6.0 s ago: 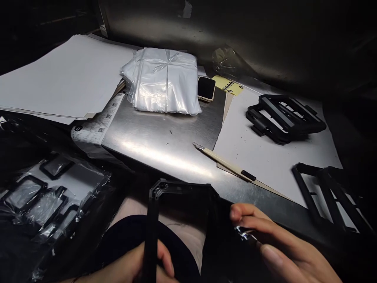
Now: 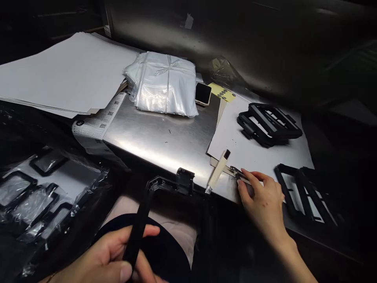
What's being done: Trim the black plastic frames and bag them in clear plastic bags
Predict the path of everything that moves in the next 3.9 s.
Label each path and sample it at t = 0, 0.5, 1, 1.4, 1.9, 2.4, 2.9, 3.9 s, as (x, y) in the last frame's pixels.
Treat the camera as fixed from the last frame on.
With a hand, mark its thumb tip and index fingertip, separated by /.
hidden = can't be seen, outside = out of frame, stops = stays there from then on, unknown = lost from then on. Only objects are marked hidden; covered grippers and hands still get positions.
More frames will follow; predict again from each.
black plastic frame: (171, 220) (155, 222) (153, 242) (154, 234) (160, 243) (163, 245) stops
cream utility knife: (218, 171) (219, 168) (222, 239) (172, 221) (188, 219) (180, 225) (172, 230) (178, 232)
left hand: (131, 262)/(155, 228) (128, 212)/(149, 200) (153, 214)/(147, 225) (153, 215)/(154, 219) (153, 224)/(146, 228) (153, 225)/(147, 232) (153, 226)/(150, 232) (157, 226)/(157, 233)
right hand: (240, 181)/(240, 170) (220, 174)/(220, 170) (225, 216)/(217, 220) (173, 240)/(170, 244) (209, 236)/(200, 221) unknown

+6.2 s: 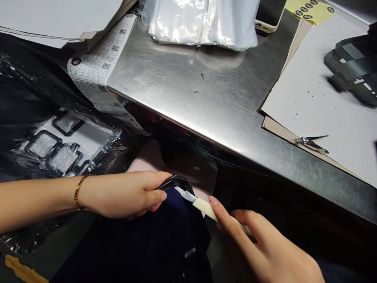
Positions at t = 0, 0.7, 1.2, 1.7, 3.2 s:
black plastic frame: (183, 214) (184, 213) (183, 209) (171, 210) (168, 211)
cream utility knife: (212, 211) (263, 183) (301, 143) stops
left hand: (174, 192)/(169, 199) (171, 192)/(166, 200) (170, 190)/(161, 196) (166, 188)/(160, 194) (165, 189)/(163, 195)
right hand: (225, 235)/(212, 199) (259, 192)/(255, 168) (243, 168)/(242, 159) (182, 183)/(176, 181) (173, 182)/(172, 184)

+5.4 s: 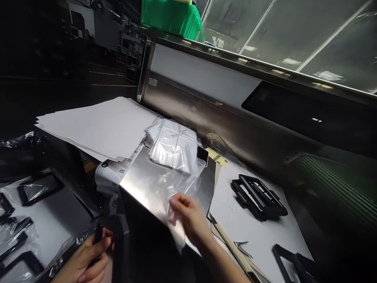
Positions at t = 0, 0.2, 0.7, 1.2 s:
black plastic frame: (112, 248) (147, 270) outside outside
clear plastic bag: (183, 197) (161, 233) (138, 257) (131, 258)
left hand: (110, 236)/(114, 241) (125, 257)/(125, 263) (84, 282)/outside outside/(123, 252)
right hand: (169, 194)/(167, 203) outside outside/(163, 276) (145, 258)/(141, 268)

